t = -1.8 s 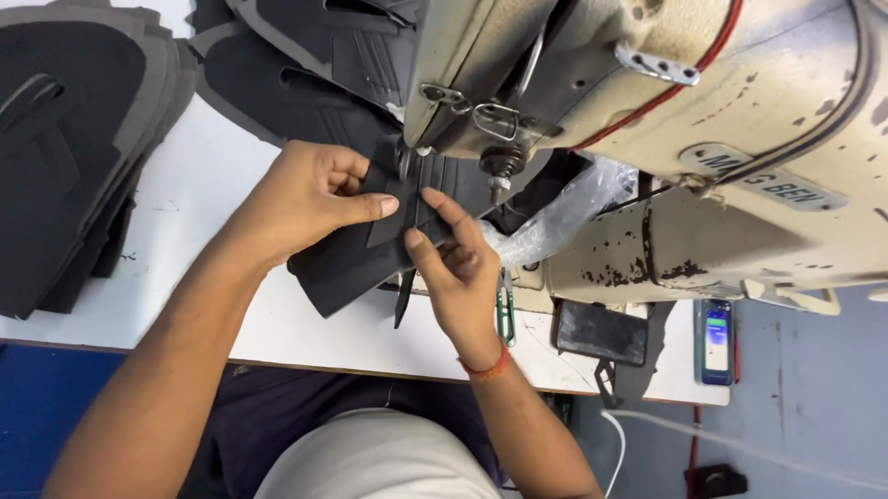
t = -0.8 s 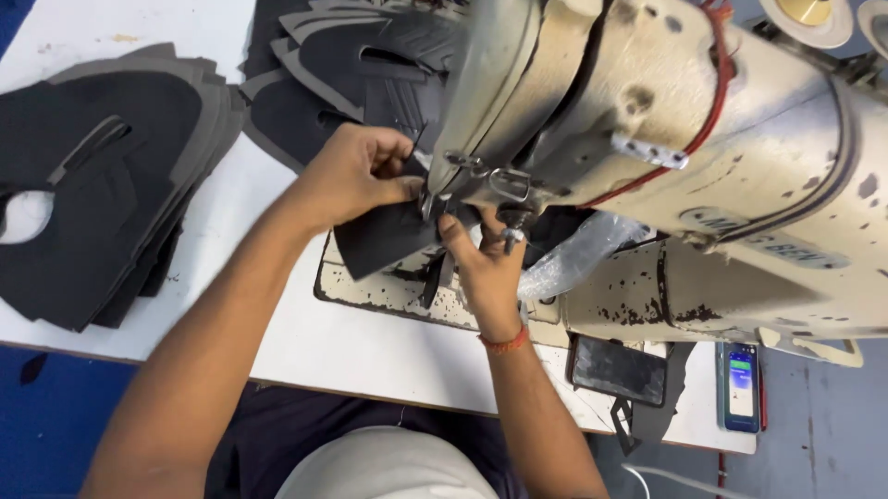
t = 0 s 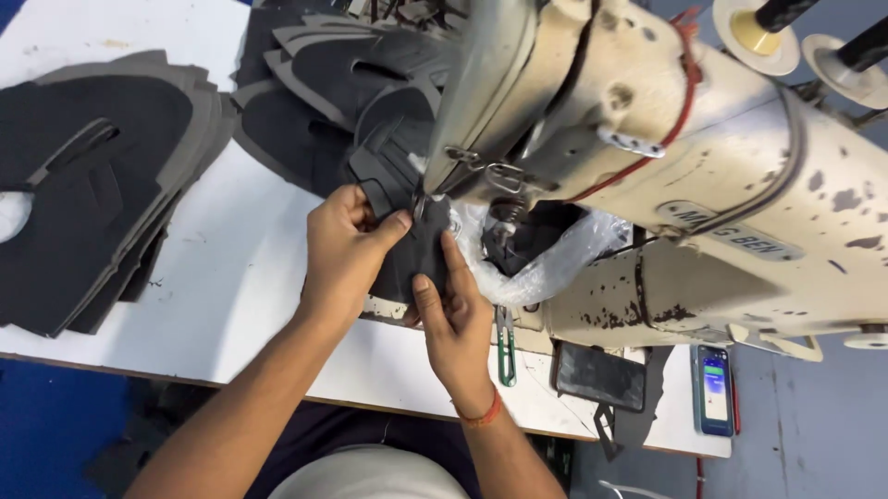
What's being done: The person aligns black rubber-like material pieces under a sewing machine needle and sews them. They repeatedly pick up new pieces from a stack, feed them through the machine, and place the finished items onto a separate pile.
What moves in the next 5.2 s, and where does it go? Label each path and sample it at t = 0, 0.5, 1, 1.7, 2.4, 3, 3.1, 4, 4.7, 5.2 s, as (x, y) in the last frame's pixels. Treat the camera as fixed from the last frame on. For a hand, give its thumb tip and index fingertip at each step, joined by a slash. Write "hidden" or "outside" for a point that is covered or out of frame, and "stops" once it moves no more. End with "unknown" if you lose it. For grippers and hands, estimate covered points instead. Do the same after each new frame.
black shoe upper with grey edge: (402, 194) (400, 171) (396, 158) (296, 272) (326, 303) (366, 280) (379, 273) (375, 256) (361, 237) (321, 238)
left hand: (407, 215)/(397, 202) (400, 196)/(389, 193) (402, 197)/(391, 193) (373, 309)/(391, 323) (365, 349)/(356, 339) (370, 221)/(352, 224) (375, 221)/(358, 225) (385, 207)/(363, 196) (397, 173)/(383, 162) (442, 310)/(437, 291)
right hand: (419, 276)/(447, 232) (417, 253)/(438, 211) (424, 246)/(439, 211) (444, 264)/(454, 241) (457, 285)/(460, 279) (437, 275)/(455, 240) (432, 278)/(444, 232) (426, 276)/(440, 231) (422, 260)/(443, 215) (421, 254)/(446, 215)

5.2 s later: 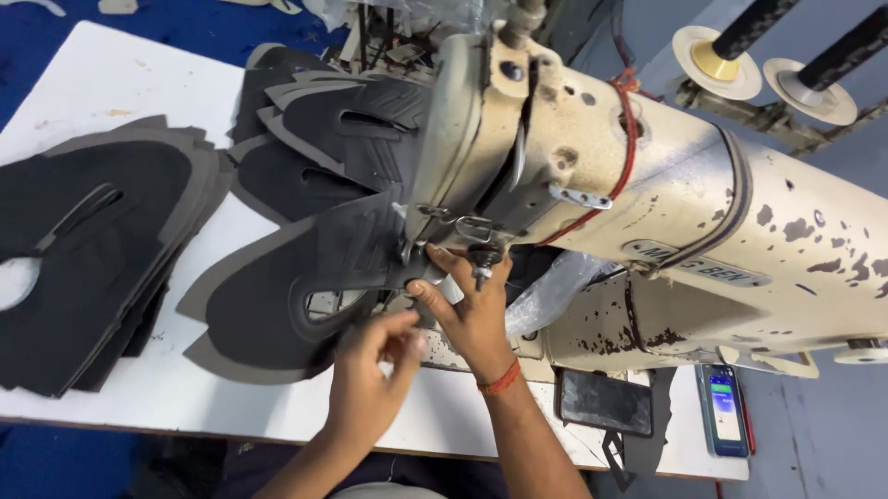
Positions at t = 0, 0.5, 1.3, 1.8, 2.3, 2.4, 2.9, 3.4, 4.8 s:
black shoe upper with grey edge: (305, 284) (303, 221) (331, 192) (320, 198) (321, 220) stops
black shoe upper with grey edge: (83, 243) (83, 243) (83, 243) (83, 243) (83, 243) (83, 243) (83, 243) (52, 186) (437, 382)
left hand: (431, 346)/(425, 327) (377, 248)/(371, 265) (391, 225)/(392, 240) (389, 234)/(386, 254) (271, 268)/(242, 246) (294, 260)/(284, 222) (256, 236)/(238, 215) (145, 228)/(45, 199) (392, 433)/(398, 411)
right hand: (409, 291)/(431, 251) (426, 293)/(434, 267) (446, 289)/(428, 252) (638, 352)/(687, 356) (532, 392)/(536, 384) (440, 414)/(439, 405) (425, 408)/(426, 400) (423, 409)/(428, 396) (408, 460)/(419, 427)

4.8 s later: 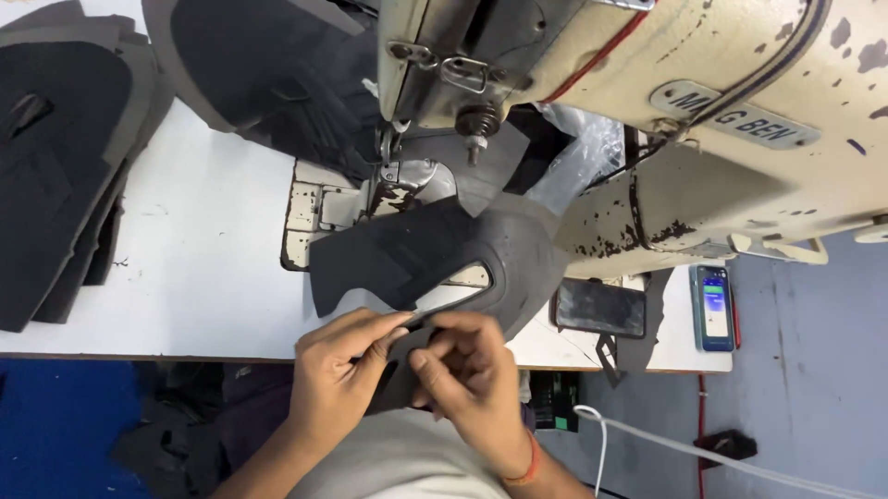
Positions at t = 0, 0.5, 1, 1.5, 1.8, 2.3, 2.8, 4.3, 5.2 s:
black shoe upper with grey edge: (444, 284) (432, 323) (437, 323) (426, 338) (426, 339) (395, 254) (401, 206) (388, 231) (389, 242)
left hand: (400, 335)/(405, 312) (408, 345)/(410, 311) (419, 354)/(416, 320) (412, 377)/(419, 355) (420, 371)/(424, 359) (402, 221)/(401, 215) (392, 178)/(393, 177) stops
right hand: (419, 361)/(428, 329) (450, 339)/(453, 302) (444, 360)/(452, 330) (443, 372)/(452, 352) (443, 365)/(446, 346) (426, 242)/(431, 214) (421, 202)/(419, 170) (420, 218)/(410, 181) (483, 174)/(485, 170)

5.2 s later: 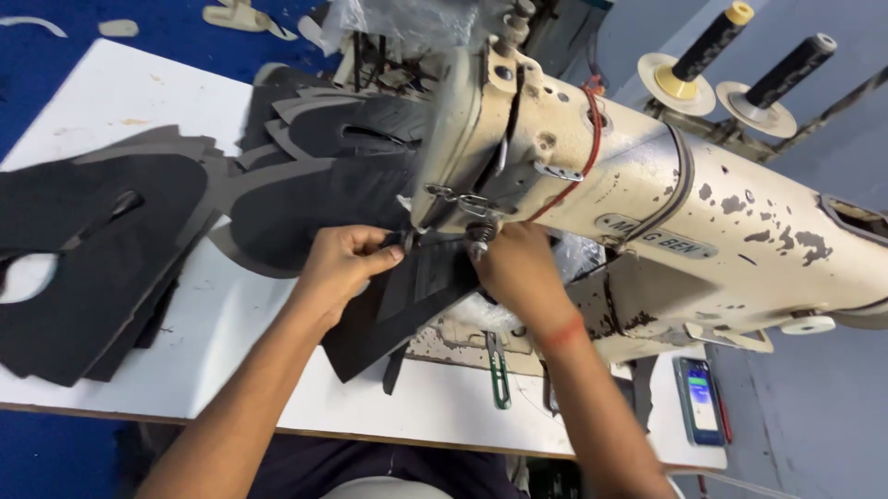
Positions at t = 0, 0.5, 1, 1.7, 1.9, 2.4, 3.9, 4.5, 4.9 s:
black shoe upper with grey edge: (312, 208) (362, 191) (359, 189) (234, 199) (234, 205) (226, 221) (271, 132) stops
black shoe upper with grey edge: (402, 298) (407, 268) (400, 277) (400, 277) (400, 277) (400, 277) (404, 282) (408, 268) (403, 267)
green thread snips: (497, 370) (497, 370) (497, 370) (491, 355) (490, 359) (396, 302) (494, 347) stops
left hand: (401, 255)/(401, 246) (398, 226)/(398, 221) (391, 206)/(401, 216) (284, 217)/(290, 206) (286, 226)/(293, 208) (297, 246)/(303, 249) (407, 246)/(404, 240) (409, 243)/(409, 237) (404, 245)/(399, 244)
right hand: (477, 250)/(479, 247) (463, 198)/(469, 190) (477, 201)/(486, 189) (494, 367)/(507, 349) (501, 368)/(505, 346) (423, 298)/(432, 277) (416, 283)/(430, 264) (416, 277)/(432, 255) (424, 275)/(437, 245)

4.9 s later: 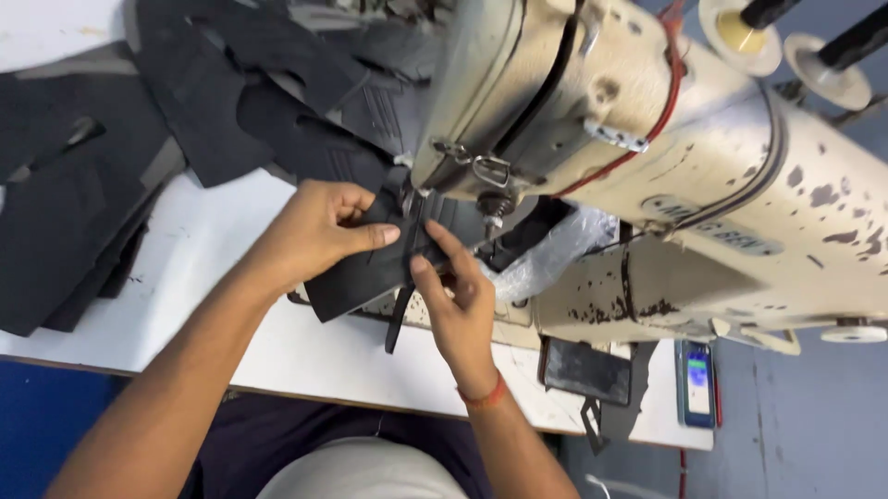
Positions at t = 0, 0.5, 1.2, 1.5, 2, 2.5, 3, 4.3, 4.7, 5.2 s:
black shoe upper with grey edge: (388, 256) (398, 228) (396, 211) (393, 189) (394, 182) (394, 181) (383, 180) (365, 280) (363, 269) (364, 248)
left hand: (392, 228)/(387, 224) (405, 207)/(409, 187) (404, 234)/(388, 210) (400, 218)/(378, 211) (398, 192)/(375, 186) (396, 195)/(377, 186) (358, 142)/(356, 160) (396, 223)/(391, 223) (388, 229)/(379, 211) (390, 204)/(386, 184)
right hand: (415, 263)/(431, 227) (431, 226)/(443, 200) (439, 239)/(468, 217) (413, 274)/(441, 228) (418, 249)/(442, 208) (417, 250)/(441, 209) (429, 255)/(442, 218) (424, 244)/(433, 211) (409, 282)/(417, 241) (408, 269)/(422, 220)

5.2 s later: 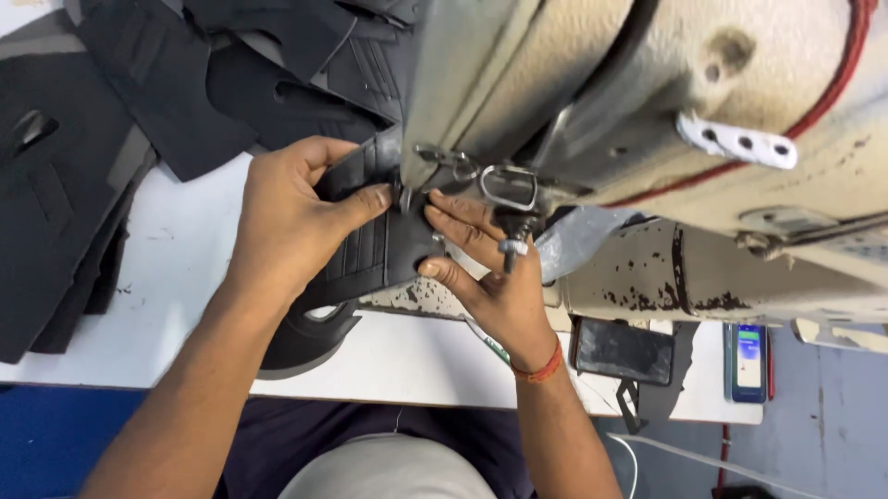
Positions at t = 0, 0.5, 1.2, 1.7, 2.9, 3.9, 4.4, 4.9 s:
black shoe upper with grey edge: (361, 249) (350, 229) (280, 236) (295, 132) (333, 127) (395, 130) stops
stack of black shoe uppers: (62, 194) (62, 194) (62, 194) (62, 194) (62, 194) (62, 194) (52, 207) (58, 258)
left hand: (389, 193)/(383, 167) (400, 159)/(382, 115) (387, 244)/(390, 267) (397, 187)/(399, 193) (382, 182)/(382, 203) (181, 184)/(104, 130) (208, 188)/(135, 95) (219, 222)/(147, 150)
right hand: (417, 273)/(431, 212) (420, 246)/(449, 198) (425, 274)/(449, 228) (457, 277)/(437, 235) (720, 347)/(755, 357) (449, 336)/(461, 343) (456, 362)/(451, 356) (449, 364)/(445, 358)

